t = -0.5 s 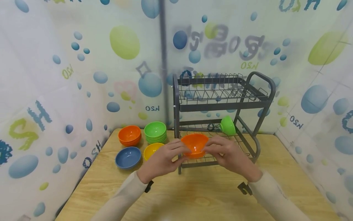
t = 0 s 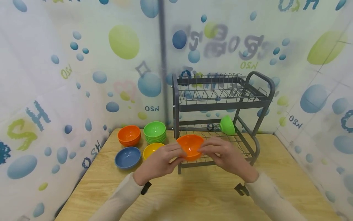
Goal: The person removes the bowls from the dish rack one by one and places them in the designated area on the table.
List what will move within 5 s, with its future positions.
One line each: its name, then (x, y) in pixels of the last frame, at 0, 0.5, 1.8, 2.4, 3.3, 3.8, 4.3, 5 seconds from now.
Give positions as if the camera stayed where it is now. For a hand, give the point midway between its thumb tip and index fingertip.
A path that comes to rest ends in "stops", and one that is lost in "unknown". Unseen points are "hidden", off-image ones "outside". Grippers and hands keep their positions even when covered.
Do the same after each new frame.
orange plastic bowl: (190, 147) (180, 145) (138, 124) (131, 127) (131, 133) stops
left hand: (183, 161) (173, 160) (135, 132) (129, 133) (130, 138) (133, 138) (146, 130) (170, 122)
right hand: (198, 153) (192, 143) (176, 121) (174, 121) (174, 121) (174, 121) (174, 121) (181, 122)

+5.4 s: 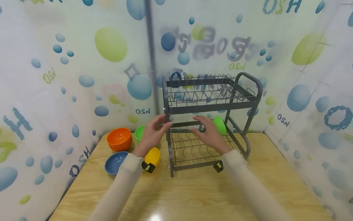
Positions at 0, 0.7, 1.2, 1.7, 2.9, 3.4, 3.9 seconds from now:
green plastic bowl: (220, 126) (218, 125) (218, 126) (218, 126) (211, 126) (200, 132) (195, 138)
right hand: (189, 123) (214, 119) (219, 123) (221, 125) (216, 127) (205, 134) (201, 141)

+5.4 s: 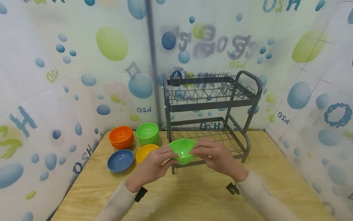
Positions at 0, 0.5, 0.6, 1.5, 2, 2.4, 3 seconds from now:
green plastic bowl: (183, 151) (169, 148) (166, 146) (146, 124) (146, 125) (147, 129) (148, 130)
left hand: (176, 162) (162, 159) (158, 157) (145, 135) (146, 133) (148, 137) (149, 137)
right hand: (189, 155) (179, 148) (178, 143) (169, 121) (165, 122) (164, 122) (168, 123)

